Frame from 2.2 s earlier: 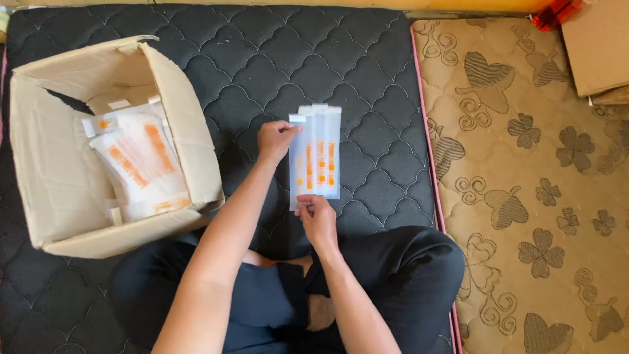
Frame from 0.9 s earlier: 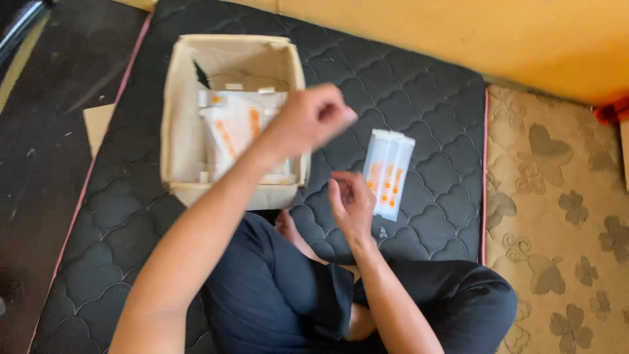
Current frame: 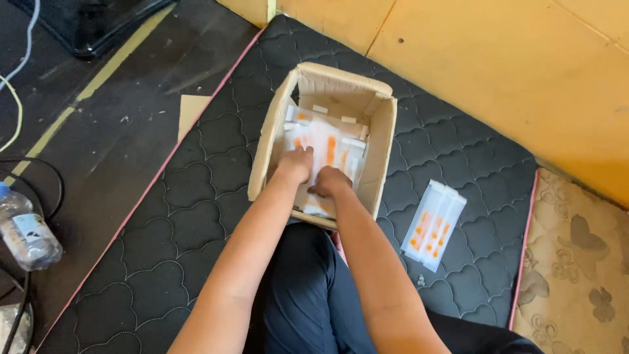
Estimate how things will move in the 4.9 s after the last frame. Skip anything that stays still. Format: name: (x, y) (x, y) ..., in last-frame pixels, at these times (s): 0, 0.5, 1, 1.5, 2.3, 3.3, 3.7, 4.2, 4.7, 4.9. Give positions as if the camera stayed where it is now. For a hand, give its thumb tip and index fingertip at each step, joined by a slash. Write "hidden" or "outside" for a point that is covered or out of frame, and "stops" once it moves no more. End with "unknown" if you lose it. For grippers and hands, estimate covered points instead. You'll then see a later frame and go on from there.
translucent plastic sleeve with orange print: hidden (334, 141) (345, 146) (428, 210) (446, 275) (438, 261) (436, 259) (446, 277) (458, 286) (449, 278)
left hand: (305, 162)/(309, 152) (325, 169)/(328, 147) (345, 149)/(344, 145) (438, 210)/(432, 206) (421, 251)/(421, 252) (411, 243)/(413, 244) (412, 244)/(413, 244) (409, 278)/(407, 268) (463, 269)/(463, 269) (463, 243)/(465, 243)
right hand: (306, 192)/(316, 186) (325, 165)/(334, 151) (369, 145)/(352, 141) (422, 222)/(426, 219) (473, 297)/(472, 291) (477, 281)/(473, 277) (474, 276)/(469, 273) (478, 275)/(479, 274) (455, 280)/(456, 280) (439, 284)/(440, 285)

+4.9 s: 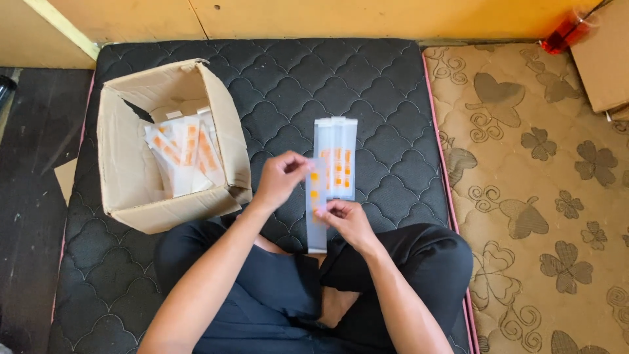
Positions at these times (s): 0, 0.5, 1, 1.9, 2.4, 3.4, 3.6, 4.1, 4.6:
translucent plastic sleeve with orange print: (316, 205) (307, 209) (306, 209) (307, 202) (321, 178) (331, 190) stops
left hand: (310, 167)/(311, 166) (305, 163)/(304, 161) (303, 161)/(303, 159) (298, 156)/(299, 156) (270, 172)/(269, 168) (284, 191)/(283, 190) stops
right hand: (315, 214)/(317, 215) (307, 243)/(311, 241) (303, 251)/(307, 248) (308, 245)/(308, 242) (368, 189)/(367, 189) (353, 186)/(359, 188) (357, 184)/(362, 187) stops

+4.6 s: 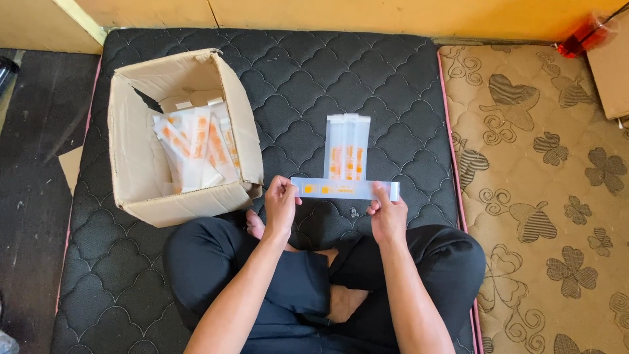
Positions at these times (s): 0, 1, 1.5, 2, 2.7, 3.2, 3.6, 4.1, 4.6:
translucent plastic sleeve with orange print: (345, 190) (341, 206) (325, 182) (320, 182) (319, 184) (316, 190) (333, 215) (335, 210) (319, 208)
left hand: (294, 190)/(295, 190) (336, 197)/(335, 195) (320, 147)/(318, 147) (315, 147)/(314, 147) (312, 148)/(312, 150) (306, 160)/(308, 164) (327, 213)/(323, 216) (338, 193)/(330, 200) (324, 167)/(318, 172)
right hand: (374, 184)/(379, 187) (337, 205)/(339, 203) (322, 218)/(325, 214) (318, 234)/(320, 226) (317, 234)/(322, 229) (318, 235)/(320, 231) (332, 225)/(331, 222) (349, 202)/(334, 197) (330, 222)/(317, 225)

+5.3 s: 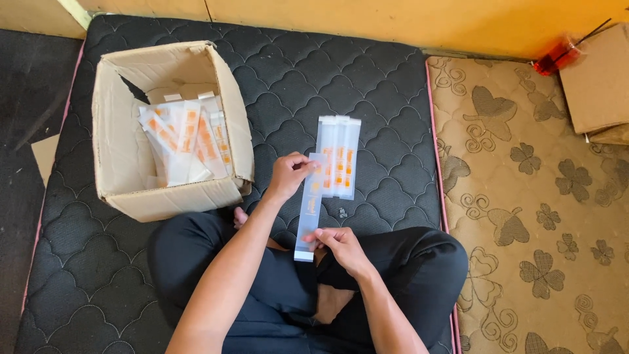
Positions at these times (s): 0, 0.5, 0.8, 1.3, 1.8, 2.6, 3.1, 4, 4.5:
translucent plastic sleeve with orange print: (311, 206) (311, 208) (316, 192) (357, 211) (347, 207) (330, 196) (331, 196) (345, 206) (328, 220)
left hand: (318, 166)/(313, 169) (318, 168)/(314, 168) (307, 155)/(305, 163) (328, 212)/(337, 216) (303, 209)/(313, 202) (287, 193)/(291, 201) (288, 194)/(293, 200) (321, 203)/(319, 195) (330, 183)/(331, 186)
right hand: (316, 231)/(305, 241) (315, 232)/(304, 240) (324, 224)/(327, 219) (331, 211)/(329, 215) (340, 202)/(337, 211) (358, 197)/(357, 197) (358, 196)/(357, 198) (350, 200)/(348, 199) (326, 212)/(328, 213)

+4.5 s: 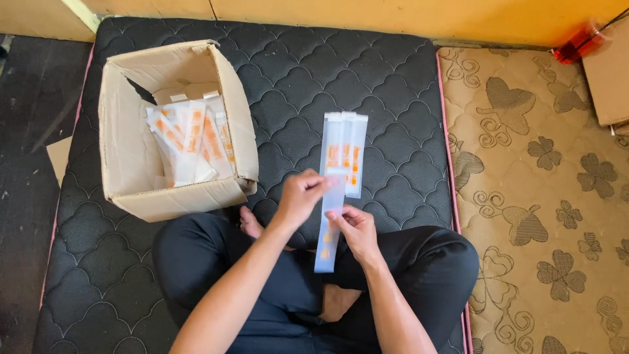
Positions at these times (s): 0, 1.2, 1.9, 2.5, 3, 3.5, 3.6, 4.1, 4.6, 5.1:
translucent plastic sleeve with orange print: (330, 221) (314, 198) (312, 193) (324, 242) (335, 217) (314, 217) (314, 216) (310, 208) stops
left hand: (331, 184)/(333, 186) (319, 157)/(318, 159) (310, 154)/(311, 156) (338, 202)/(337, 204) (311, 212)/(304, 213) (280, 219)/(278, 221) (276, 218)/(276, 219) (268, 213)/(269, 214) stops
right hand: (329, 213)/(330, 213) (307, 246)/(311, 246) (310, 238)/(315, 241) (330, 209)/(328, 205) (320, 225)/(326, 226) (334, 221)/(336, 217) (337, 219)/(339, 215) (358, 206)/(360, 202) stops

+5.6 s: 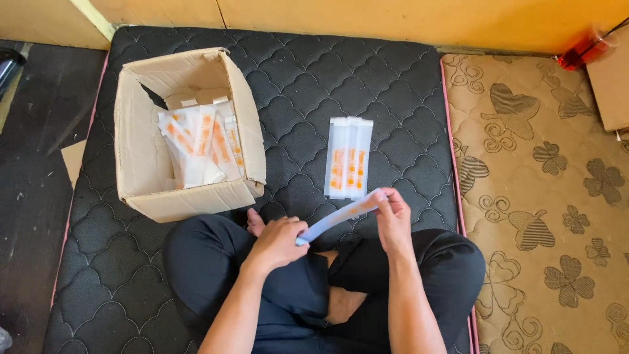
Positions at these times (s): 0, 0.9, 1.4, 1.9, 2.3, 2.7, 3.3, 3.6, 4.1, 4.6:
translucent plastic sleeve with orange print: (340, 215) (337, 214) (325, 199) (326, 200) (323, 199) (321, 198) (341, 223) (347, 207) (339, 206) (326, 196)
left hand: (307, 245)/(304, 240) (335, 179)/(338, 176) (317, 147)/(318, 145) (319, 147)/(320, 146) (316, 147)/(316, 145) (314, 147)/(313, 145) (329, 209)/(330, 214) (343, 212)/(346, 210) (341, 183)/(337, 187) (322, 157)/(323, 159)
right hand: (376, 194)/(375, 195) (333, 213)/(335, 213) (321, 233)/(327, 231) (322, 233)/(326, 230) (323, 233)/(323, 232) (320, 238)/(320, 236) (342, 229)/(339, 230) (374, 209)/(345, 207) (361, 205)/(341, 200) (339, 223)/(324, 224)

